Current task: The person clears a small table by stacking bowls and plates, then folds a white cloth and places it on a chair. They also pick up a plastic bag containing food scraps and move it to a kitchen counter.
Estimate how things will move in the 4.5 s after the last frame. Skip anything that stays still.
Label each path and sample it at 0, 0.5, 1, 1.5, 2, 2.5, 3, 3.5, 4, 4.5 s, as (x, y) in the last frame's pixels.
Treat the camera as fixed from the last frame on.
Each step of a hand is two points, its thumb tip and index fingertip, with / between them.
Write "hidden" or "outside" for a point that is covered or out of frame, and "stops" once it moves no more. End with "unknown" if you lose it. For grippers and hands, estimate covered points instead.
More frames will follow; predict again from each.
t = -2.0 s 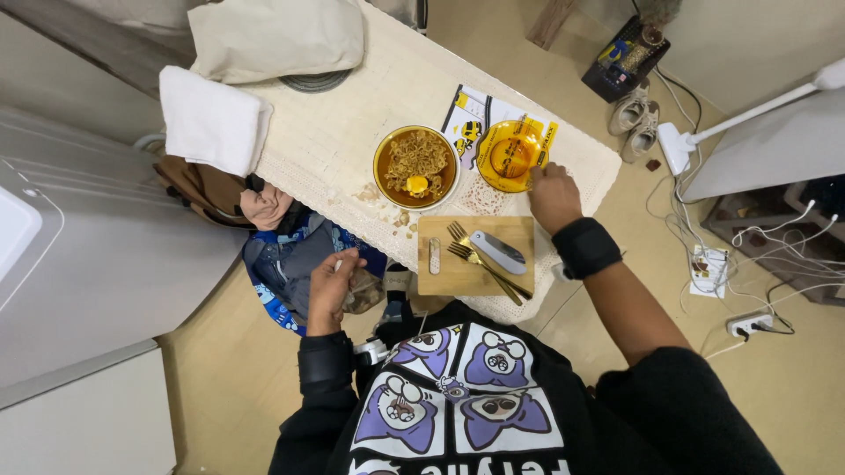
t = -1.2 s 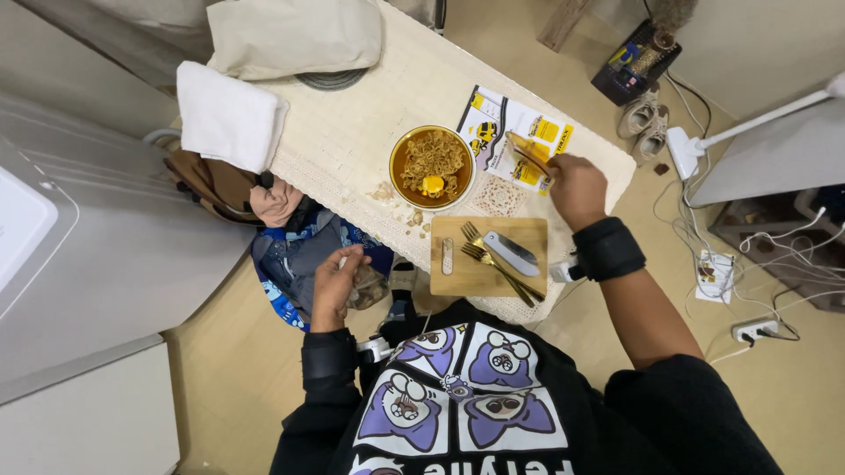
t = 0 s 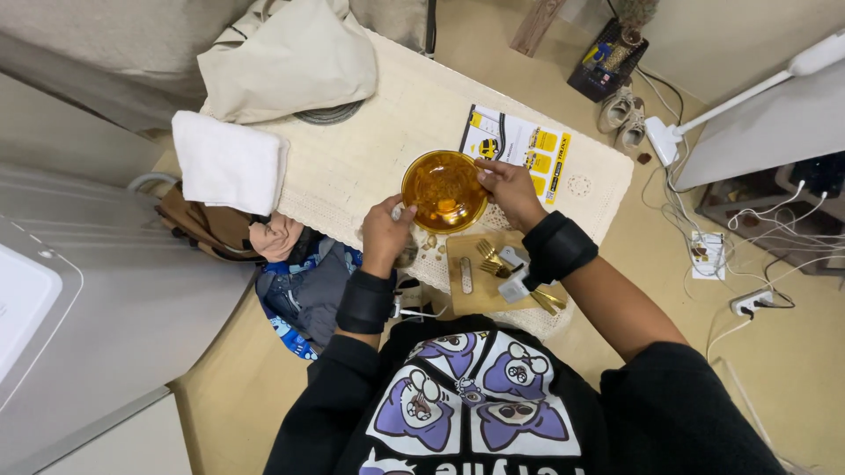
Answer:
amber glass plate: (445, 191) (441, 191) (437, 191) (437, 191) (437, 190) (432, 174) (432, 182) (522, 186) (553, 171) (554, 181)
amber glass dish of noodles with egg: (444, 194) (444, 194) (444, 194) (437, 192) (437, 191) (433, 177) (430, 188) (518, 188) (556, 166) (560, 173)
clear plastic bag of food scraps: (404, 251) (406, 246) (406, 245) (406, 244) (404, 244) (397, 239) (383, 265) (357, 256) (355, 184) (341, 169)
left hand: (414, 205)/(403, 195) (414, 205)/(399, 191) (410, 206)/(394, 191) (409, 206)/(393, 190) (412, 207)/(394, 192) (402, 197)/(383, 181) (398, 208)/(380, 185) (383, 202)/(386, 194) (331, 174)/(320, 156) (423, 194)/(388, 175)
right hand: (478, 175)/(475, 164) (466, 184)/(476, 165) (456, 189)/(472, 165) (456, 189)/(471, 166) (453, 188)/(471, 166) (452, 167)/(470, 142) (447, 180)/(455, 156) (539, 181)/(541, 165) (572, 168)/(572, 152) (572, 178)/(570, 164)

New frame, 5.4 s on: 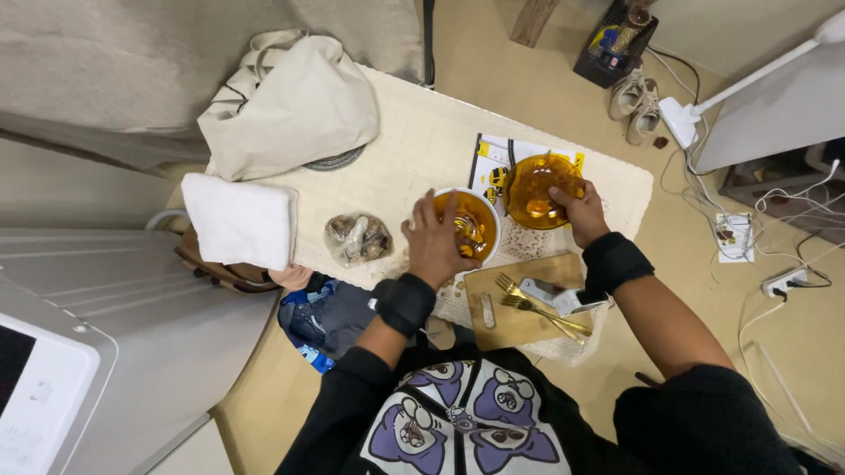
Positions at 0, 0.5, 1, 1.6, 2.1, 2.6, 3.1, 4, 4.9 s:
white bowl with amber interior: (461, 228) (460, 229) (452, 232) (437, 216) (398, 179) stops
cream canvas tote bag: (292, 108) (292, 108) (292, 108) (292, 108) (292, 108) (292, 108) (292, 108) (232, 92) outside
left hand: (477, 268)/(451, 193) (488, 278)/(478, 191) (481, 277)/(471, 190) (467, 262)/(453, 170) (433, 216)/(405, 133) (434, 214)/(391, 134) (308, 181)/(290, 163) (167, 124)/(157, 115) outside
right hand: (554, 190)/(564, 179) (547, 195)/(550, 194) (539, 199)/(552, 201) (541, 202)/(556, 201) (543, 198)/(557, 201) (548, 197)/(559, 206) (606, 246)/(614, 244) (662, 330)/(667, 327) outside/(392, 441)

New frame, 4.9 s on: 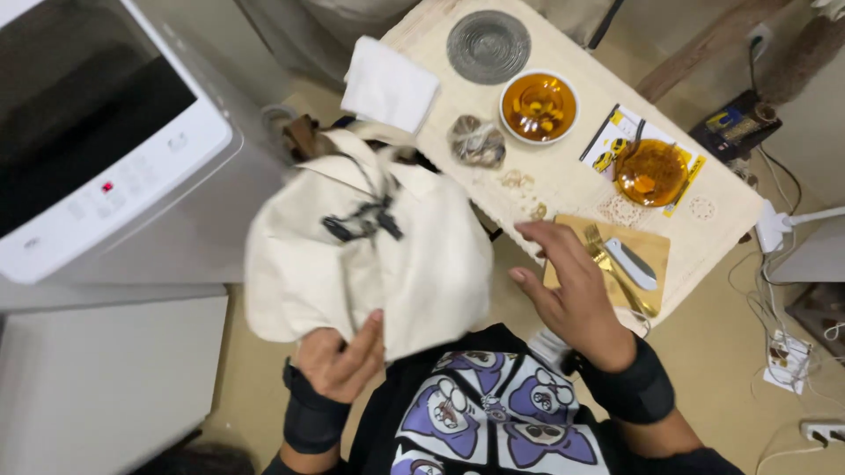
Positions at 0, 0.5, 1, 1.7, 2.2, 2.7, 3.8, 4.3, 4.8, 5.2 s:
cream canvas tote bag: (370, 257) (381, 362) (356, 366) (352, 390) (337, 387) (359, 376) (361, 364) (385, 364) (360, 364) (332, 403)
left hand: (365, 331)/(370, 332) (370, 438)/(380, 432) (278, 382)/(276, 353) (227, 367)/(238, 362) (240, 397)/(251, 384) (277, 401)/(242, 358) (273, 342)/(259, 324) (307, 352)/(299, 358) (266, 368)/(261, 368) (309, 437)/(302, 428)
right hand: (513, 273)/(521, 228) (441, 356)/(439, 322) (392, 432)/(400, 422) (457, 436)/(455, 429) (329, 464)/(333, 440) (344, 399)/(355, 378) (399, 413)/(417, 378) (430, 427)/(453, 387) (435, 417)/(460, 417) outside/(381, 411)

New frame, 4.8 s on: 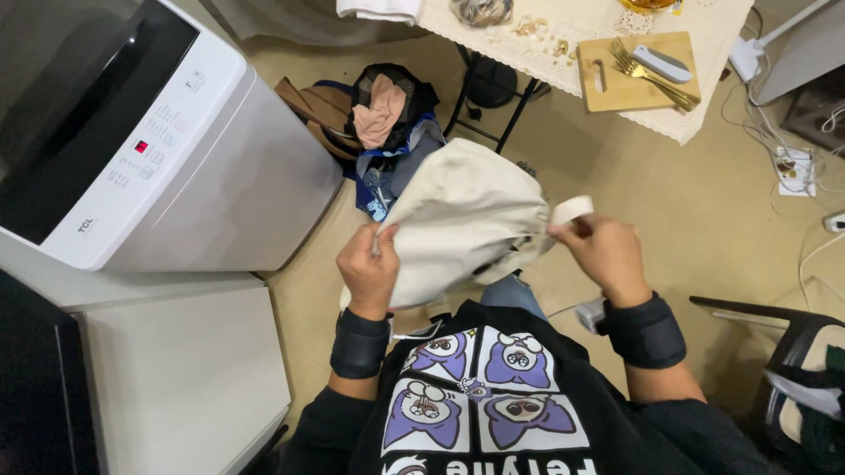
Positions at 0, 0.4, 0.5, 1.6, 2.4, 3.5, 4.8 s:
cream canvas tote bag: (462, 224) (456, 255) (453, 261) (454, 283) (529, 332) outside outside
left hand: (394, 224)/(386, 230) (460, 266)/(451, 259) (461, 275)/(451, 268) (373, 291)/(370, 284) (499, 370)/(507, 331) outside outside
right hand: (554, 238)/(574, 233) (517, 292)/(518, 221) (527, 277)/(521, 239) (543, 292)/(547, 269) (564, 356)/(559, 344) outside outside

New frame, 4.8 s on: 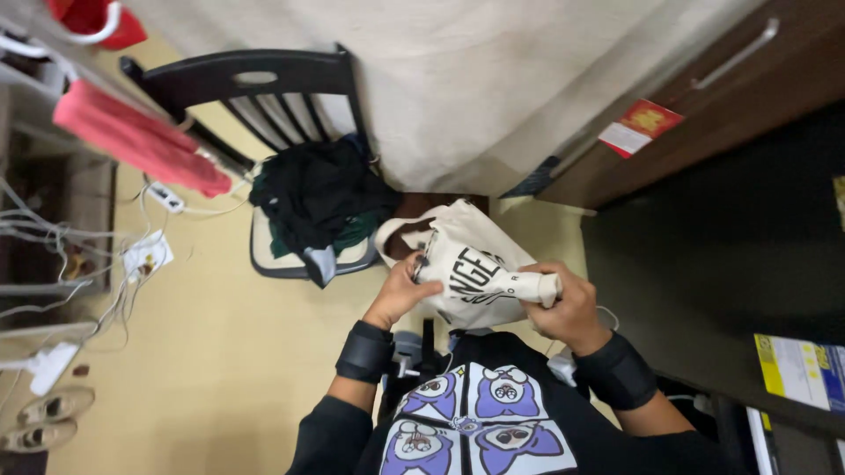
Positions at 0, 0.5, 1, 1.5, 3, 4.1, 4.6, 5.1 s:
cream canvas tote bag: (473, 268) (471, 291) (447, 342) (470, 333) (377, 173) (409, 203) (235, 241) (177, 241)
left hand: (440, 284)/(436, 257) (428, 234)/(416, 226) (455, 323)/(473, 317) (447, 344)/(464, 335) (230, 220)/(260, 221) (221, 218)/(222, 211) (77, 196)/(75, 186) (114, 156)/(95, 148)
right hand: (518, 295)/(525, 272) (514, 315)/(523, 289) (485, 370)/(477, 329) (512, 357)/(492, 288) (384, 186)/(390, 165) (411, 206)/(417, 187) (320, 228)/(316, 219) (218, 206)/(213, 201)

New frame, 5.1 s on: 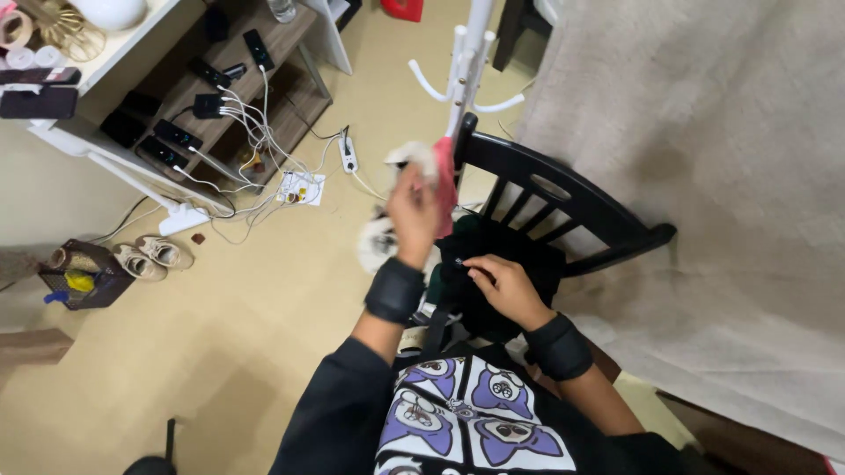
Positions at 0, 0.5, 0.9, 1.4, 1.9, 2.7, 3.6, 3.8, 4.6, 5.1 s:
cream canvas tote bag: (387, 243) (412, 226) (437, 209) stops
left hand: (427, 178)/(418, 162) (463, 196)/(456, 168) (420, 292)/(413, 269) (330, 398)/(315, 388) (302, 396)/(289, 384) (301, 402)/(303, 407) (283, 363)/(279, 350) (284, 332)/(278, 325) (271, 270)/(270, 269) (247, 218)/(246, 210)
right hand: (473, 273)/(469, 263) (504, 303)/(500, 292) (493, 316)/(487, 306) (417, 311)/(411, 308) (368, 305)/(363, 304) (283, 440)/(286, 406) (271, 372)/(272, 366) (271, 345)/(273, 334) (256, 279)/(261, 268) (241, 222)/(243, 217)

